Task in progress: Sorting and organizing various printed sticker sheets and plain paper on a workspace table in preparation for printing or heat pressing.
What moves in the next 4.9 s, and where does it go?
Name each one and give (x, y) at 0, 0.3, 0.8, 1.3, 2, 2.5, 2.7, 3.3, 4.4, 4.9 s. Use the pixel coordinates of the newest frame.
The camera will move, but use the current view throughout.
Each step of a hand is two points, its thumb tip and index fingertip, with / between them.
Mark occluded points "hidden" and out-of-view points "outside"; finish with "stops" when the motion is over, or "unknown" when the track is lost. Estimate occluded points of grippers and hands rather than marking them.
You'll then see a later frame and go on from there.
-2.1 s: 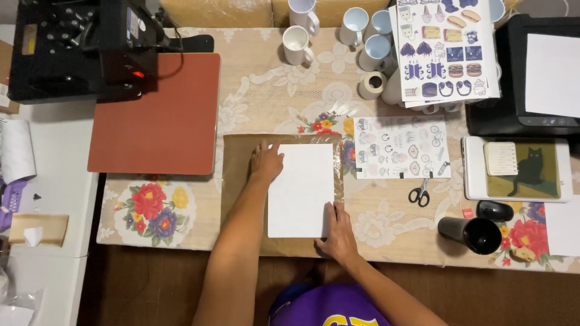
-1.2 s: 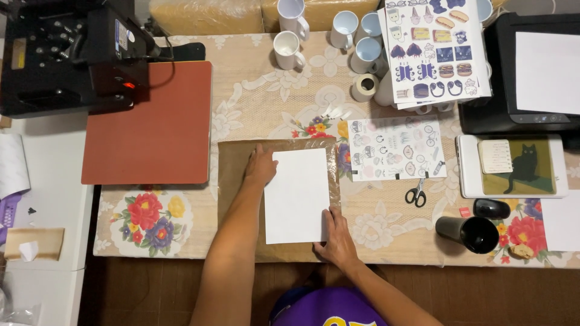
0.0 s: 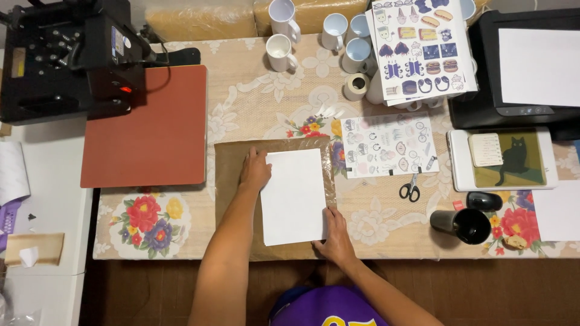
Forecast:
blank white paper sheet: (293, 197) (295, 197) (354, 196) (404, 175) (394, 171) stops
left hand: (269, 165)/(265, 157) (279, 167)/(277, 164) (323, 160)/(318, 140) (267, 202)/(258, 202) (271, 193)/(262, 190) (274, 192)/(264, 189) (274, 191)/(265, 190) (274, 191)/(263, 189) (271, 192)/(259, 189) (260, 185)/(266, 186)
right hand: (314, 243)/(325, 209) (315, 242)/(335, 207) (372, 203)/(375, 209) (417, 177)/(449, 162) (321, 204)/(331, 193) (320, 202)/(329, 197) (320, 202)/(327, 198) (319, 200)/(326, 200) (315, 203)/(320, 196) (281, 201)/(280, 189)

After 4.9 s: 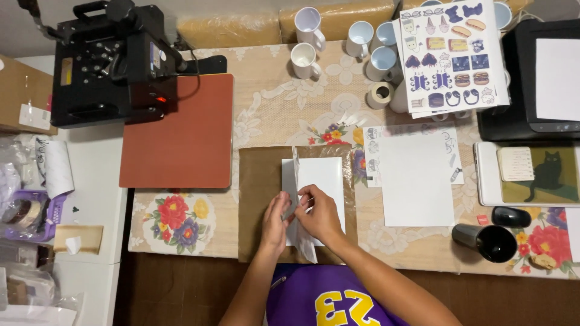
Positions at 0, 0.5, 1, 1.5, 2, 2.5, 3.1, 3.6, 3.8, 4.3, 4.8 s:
sticker sheet with cartoon characters: (300, 201) (284, 192) (329, 185) (331, 186) (328, 185) (327, 185) (326, 186) (327, 185) (328, 185) (329, 186) (338, 190)
left hand: (282, 192)/(286, 192) (253, 202)/(268, 197) (288, 198)/(284, 194) (299, 191)/(295, 191) (297, 190)/(292, 190) (298, 190)/(293, 191) (295, 190)/(289, 191) (297, 188)/(290, 190) (299, 187)/(291, 190) (297, 187)/(294, 191) (335, 187)/(330, 187)
right hand: (301, 208)/(300, 196) (256, 234)/(257, 203) (343, 206)/(353, 198) (357, 204)/(373, 200) (355, 201)/(365, 199) (356, 201)/(360, 200) (360, 204)/(362, 201) (362, 208)/(365, 204) (359, 208)/(364, 203) (350, 205)/(356, 200) (356, 204)/(357, 194)

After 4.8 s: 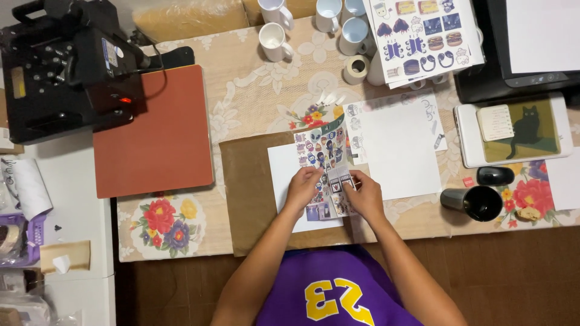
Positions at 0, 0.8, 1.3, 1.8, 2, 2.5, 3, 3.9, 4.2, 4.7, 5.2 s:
sticker sheet with cartoon characters: (326, 172) (308, 188) stops
white backing sheet: (292, 181) (274, 179) hidden hidden hidden hidden hidden hidden hidden hidden hidden
small strip of white tape: hidden hidden hidden hidden hidden hidden (339, 125) (328, 115) (328, 146) (348, 164) (370, 175)
left hand: (323, 169)/(318, 170) (289, 180)/(286, 180) (286, 182)/(284, 180) (289, 182)/(285, 181) (289, 181)/(285, 180) (283, 186)/(275, 189) (279, 185)/(271, 187) (299, 163)/(296, 161) (320, 155)/(322, 153) (342, 176)/(344, 177) (335, 185)/(334, 186)
right hand: (346, 184)/(347, 174) (318, 225)/(329, 202) (329, 203)/(339, 191) (328, 202)/(338, 191) (328, 202)/(339, 193) (329, 201)/(339, 193) (335, 130)/(340, 123) (336, 111)/(334, 110) (340, 143)/(338, 137) (351, 176)/(347, 168) (378, 169)/(370, 168)

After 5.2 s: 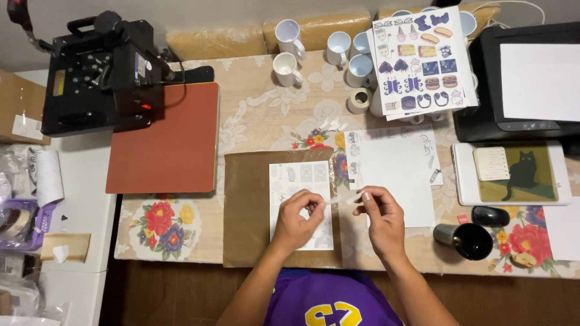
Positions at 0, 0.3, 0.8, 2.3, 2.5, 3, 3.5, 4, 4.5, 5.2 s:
sticker sheet with cartoon characters: (301, 206) (301, 206) (301, 206) (301, 206) (301, 206) (301, 206) (301, 206) (301, 206) (299, 186) (300, 184)
small strip of white tape: (359, 198) (356, 206) (342, 205) (314, 183) (309, 168) (307, 173) (308, 174) (309, 174) (308, 153) (310, 151)
left hand: (324, 205)/(324, 206) (296, 154)/(296, 157) (295, 89)/(297, 89) (308, 184)/(308, 178) (307, 170)/(306, 166) (307, 183)/(306, 175) (307, 182)/(307, 174) (306, 181)/(307, 173) (308, 156)/(307, 151) (307, 155)/(308, 148)
right hand: (367, 194)/(360, 192) (364, 204)/(359, 201) (345, 212)/(342, 206) (317, 194)/(321, 180) (323, 190)/(333, 179) (318, 186)/(334, 178) (318, 185)/(331, 182) (319, 182)/(331, 179) (316, 160)/(316, 154) (318, 159)/(319, 151)

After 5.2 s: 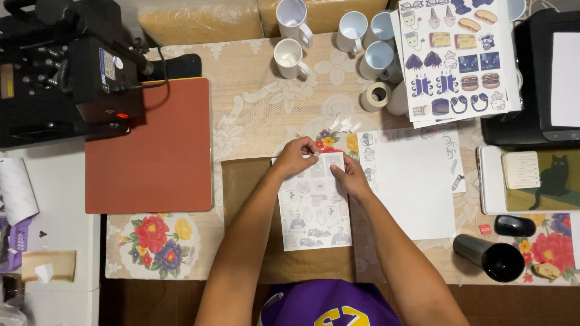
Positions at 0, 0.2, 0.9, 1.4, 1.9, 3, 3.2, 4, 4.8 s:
left hand: (317, 160)/(317, 152) (317, 158)/(317, 151) (314, 159)/(315, 152) (319, 164)/(321, 157) (320, 159)/(319, 150) (319, 159)/(322, 152) (320, 159)/(323, 152) (322, 159)/(321, 159) (302, 164)/(300, 160)

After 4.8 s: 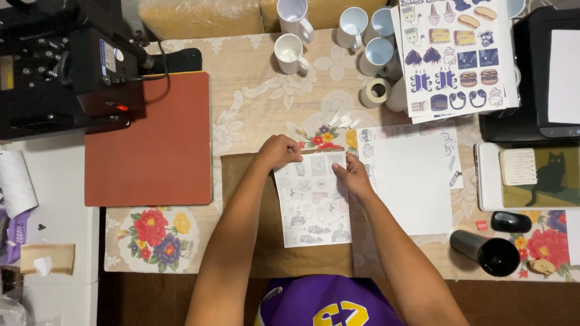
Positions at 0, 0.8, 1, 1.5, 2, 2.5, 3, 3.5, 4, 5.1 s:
sticker sheet with cartoon characters: (314, 199) (315, 198) (309, 190) (305, 189) (308, 195) (307, 203) stops
small strip of white tape: hidden hidden hidden hidden hidden hidden (341, 124) (342, 120) (321, 152) (324, 159)
left hand: (301, 160)/(299, 156) (289, 172)/(288, 170) (280, 168)/(279, 166) (275, 166)/(273, 163) (278, 175)/(276, 168) (278, 181)/(276, 175) (281, 185)/(277, 182) (276, 184)/(270, 180) (315, 151)/(319, 151) (319, 155)/(324, 158)
right hand: (331, 163)/(331, 154) (338, 161)/(341, 154) (338, 168)/(341, 161) (338, 191)/(338, 182) (342, 200)/(342, 194) (354, 179)/(357, 174) (343, 132)/(345, 122) (343, 126)/(343, 124) (325, 150)/(320, 148) (323, 162)/(324, 156)

